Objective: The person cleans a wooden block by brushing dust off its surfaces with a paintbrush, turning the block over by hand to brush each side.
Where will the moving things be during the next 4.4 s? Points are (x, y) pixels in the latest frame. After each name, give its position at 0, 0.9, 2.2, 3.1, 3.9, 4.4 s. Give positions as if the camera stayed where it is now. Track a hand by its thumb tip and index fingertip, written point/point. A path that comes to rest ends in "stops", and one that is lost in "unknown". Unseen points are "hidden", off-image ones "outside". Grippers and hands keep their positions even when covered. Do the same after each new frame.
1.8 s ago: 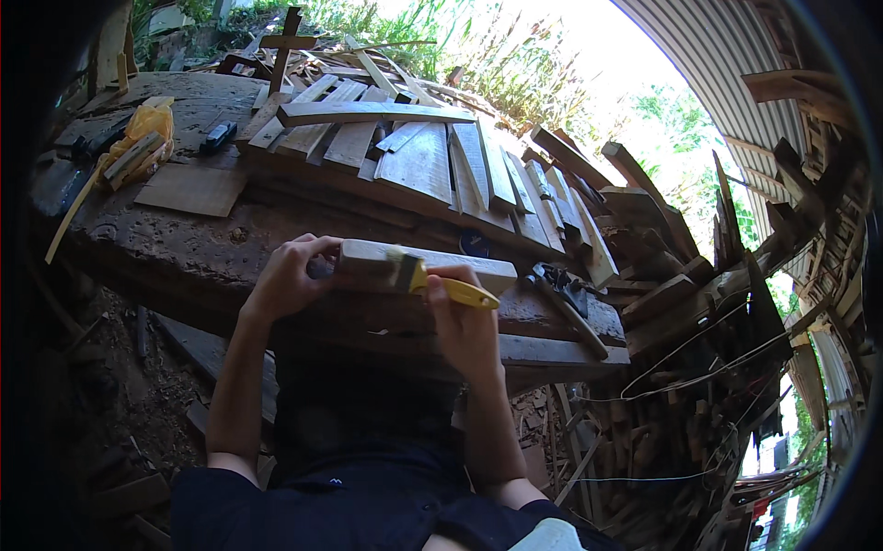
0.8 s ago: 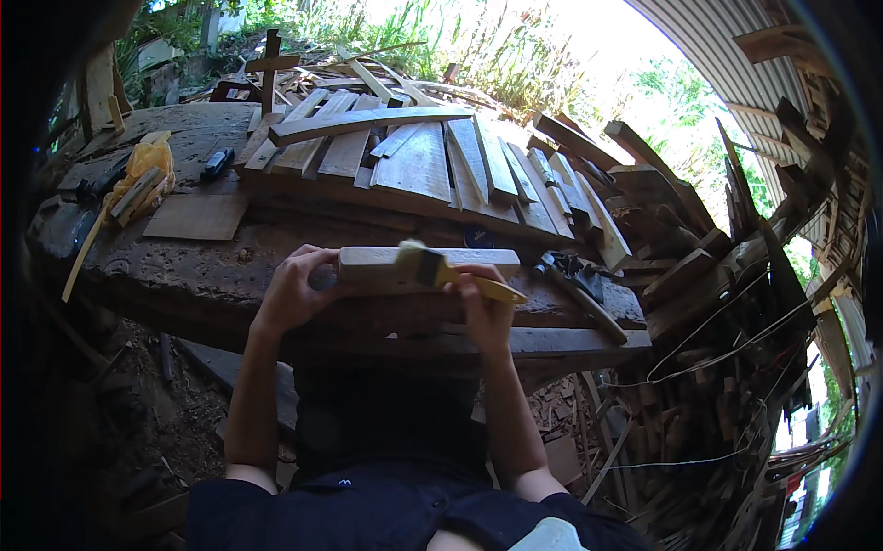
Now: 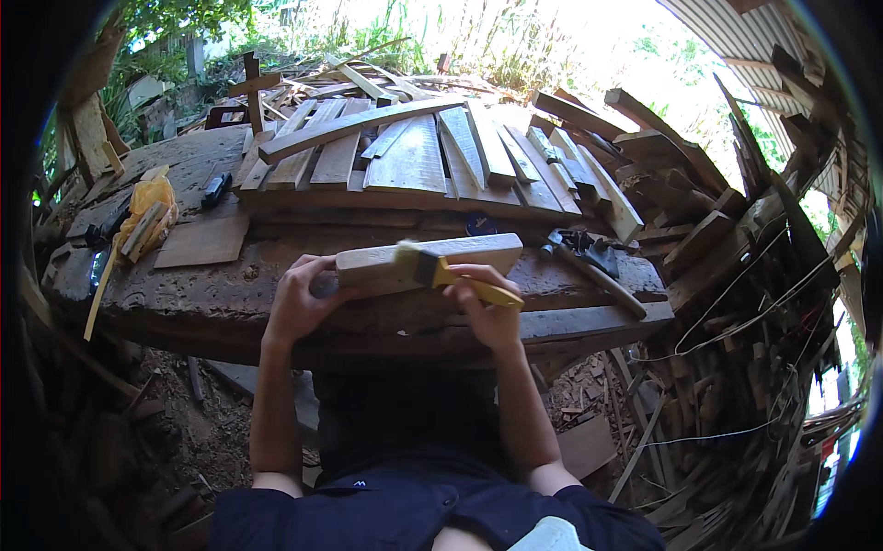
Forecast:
yellow-handled paintbrush: (453, 275) (531, 271) (535, 260) (543, 256) (561, 273) (549, 266)
right hand: (458, 284)/(451, 274) (541, 270)/(535, 270) (539, 261)/(535, 260) (547, 257)/(546, 245) (567, 274)/(559, 268) (552, 266)/(544, 258)

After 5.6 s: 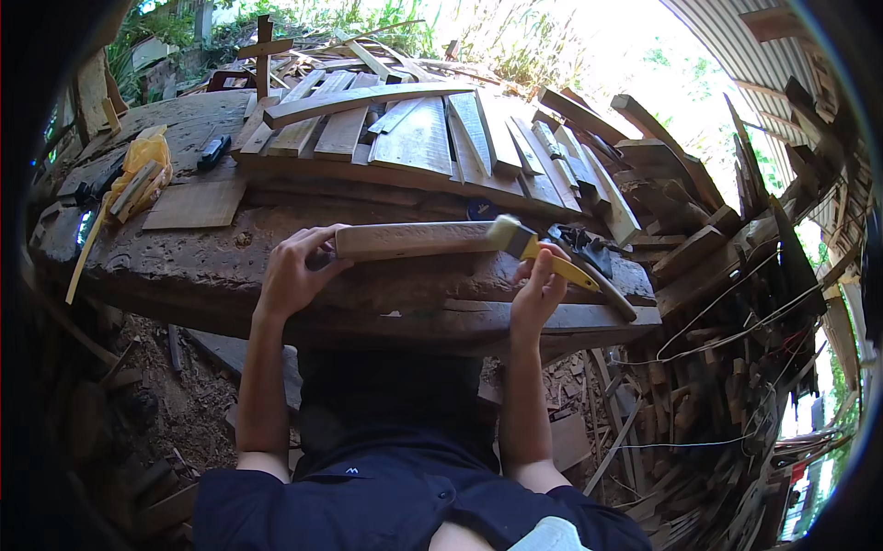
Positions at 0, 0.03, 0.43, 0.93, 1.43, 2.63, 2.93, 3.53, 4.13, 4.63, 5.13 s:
yellow-handled paintbrush: (539, 252) (547, 253) (533, 260) (543, 256) (540, 253) (542, 258) (546, 267) (543, 262) (539, 256) (531, 258) (518, 257)
right hand: (543, 252)/(538, 243) (551, 254)/(546, 245) (541, 253)/(534, 247) (547, 253)/(542, 245) (538, 251)/(534, 243) (549, 257)/(542, 252) (547, 258)/(540, 254) (545, 258)/(537, 253) (540, 257)/(533, 251) (532, 256)/(523, 247) (524, 254)/(516, 248)

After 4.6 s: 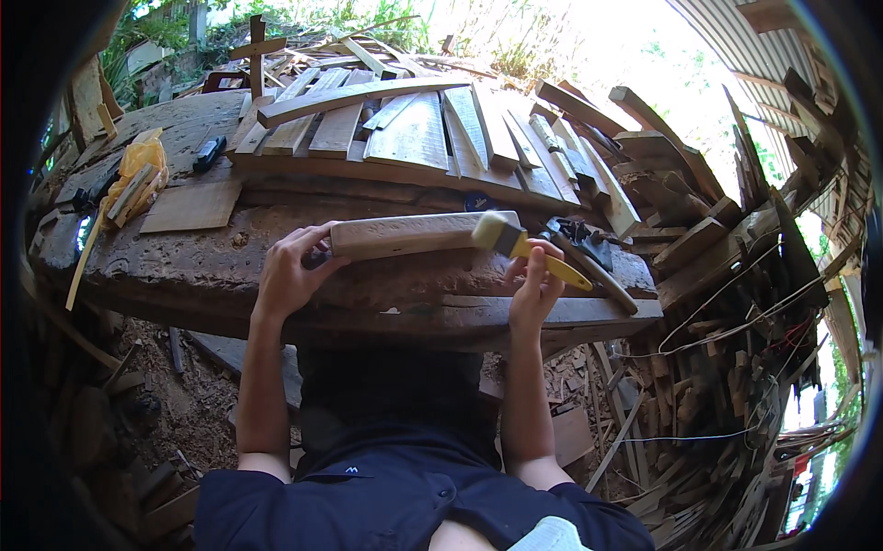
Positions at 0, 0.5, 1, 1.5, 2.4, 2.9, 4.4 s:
yellow-handled paintbrush: (530, 252) (516, 251) (513, 251) (507, 248) (528, 255) (517, 256) (519, 250)

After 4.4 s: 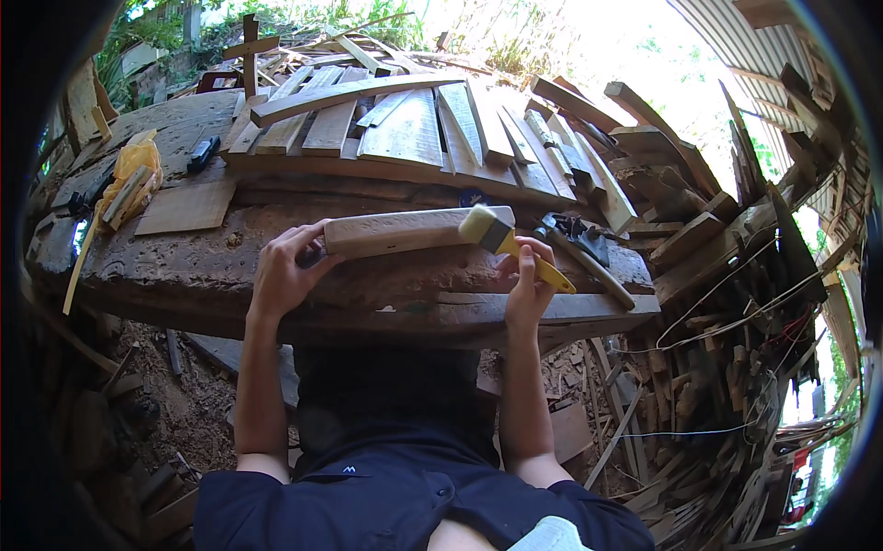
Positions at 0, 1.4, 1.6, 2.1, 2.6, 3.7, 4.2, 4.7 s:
yellow-handled paintbrush: (515, 247) (482, 243) (504, 245) (510, 242) (501, 235) (485, 240) (488, 238) (484, 258)
right hand: (519, 248)/(513, 240) (490, 249)/(483, 237) (508, 248)/(505, 233) (513, 247)/(509, 232) (505, 245)/(499, 229) (500, 251)/(488, 233) (502, 247)/(489, 227) (502, 256)/(488, 241)

